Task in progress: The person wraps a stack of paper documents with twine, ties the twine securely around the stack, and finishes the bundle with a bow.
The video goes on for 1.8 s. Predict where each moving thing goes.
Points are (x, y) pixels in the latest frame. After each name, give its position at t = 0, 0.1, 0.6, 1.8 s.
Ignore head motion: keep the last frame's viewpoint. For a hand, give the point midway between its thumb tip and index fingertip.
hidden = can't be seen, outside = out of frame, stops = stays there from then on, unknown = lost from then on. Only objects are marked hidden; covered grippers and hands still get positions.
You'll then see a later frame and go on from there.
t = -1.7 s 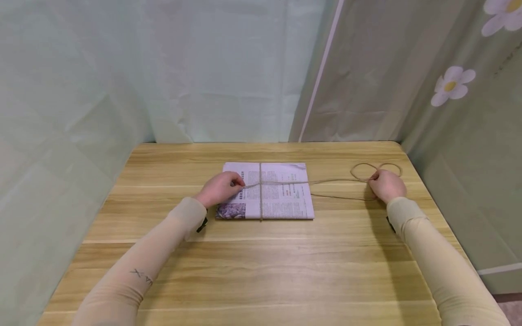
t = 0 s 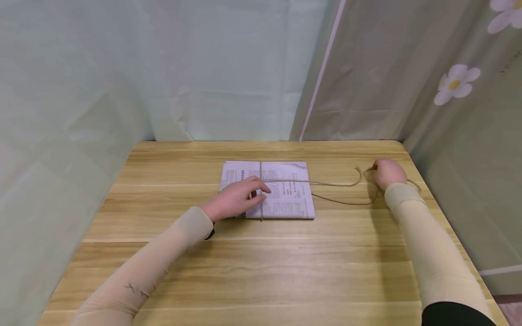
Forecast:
right hand: (367, 169) (371, 170) (386, 167) unknown

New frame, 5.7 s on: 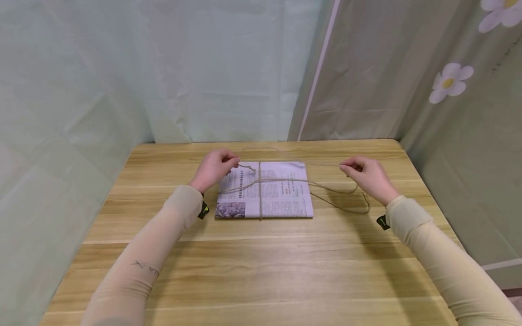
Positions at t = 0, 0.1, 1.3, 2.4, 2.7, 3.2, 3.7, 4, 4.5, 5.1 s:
brown jute twine: (277, 179) (277, 179) (278, 179) (278, 180) (279, 180) (279, 179) (278, 177) (278, 178) (278, 178) (267, 184)
left hand: (230, 161) (230, 162) (239, 172) (248, 178) (249, 181) (249, 184) (253, 175) (252, 170) (244, 169) (245, 169)
right hand: (332, 166) (332, 167) (330, 169) (328, 169) (329, 169) (327, 170) (322, 173) (321, 175) (293, 179) (261, 191)

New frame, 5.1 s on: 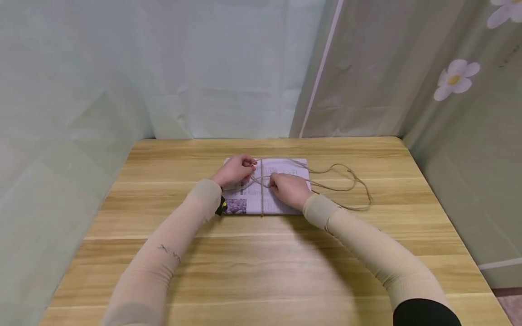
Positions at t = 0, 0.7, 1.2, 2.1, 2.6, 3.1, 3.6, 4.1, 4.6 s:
brown jute twine: (268, 181) (274, 182) (275, 181) (279, 184) (278, 185) (287, 188) (288, 185) (283, 184) (281, 182)
left hand: (247, 166) (247, 156) (242, 162) (257, 175) (252, 184) (273, 191) (270, 195) (271, 203) (272, 211)
right hand: (262, 188) (282, 193) (311, 202) (339, 206) (379, 214) (373, 207) (328, 179) (329, 175) (317, 160)

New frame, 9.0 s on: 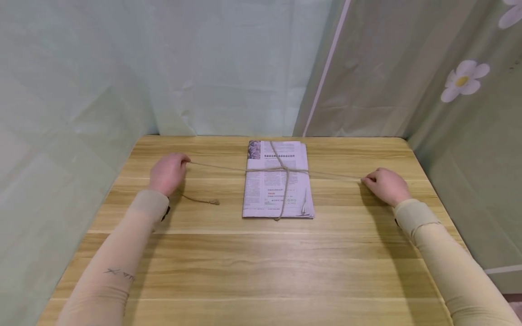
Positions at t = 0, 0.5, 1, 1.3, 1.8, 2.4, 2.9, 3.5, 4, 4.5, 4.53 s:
left hand: (177, 162) (168, 156) (172, 177) (177, 179) (231, 174) (241, 176) (233, 175) (227, 175) stops
right hand: (355, 180) (356, 175) (352, 179) (346, 181) (298, 173) (281, 179) (285, 174) stops

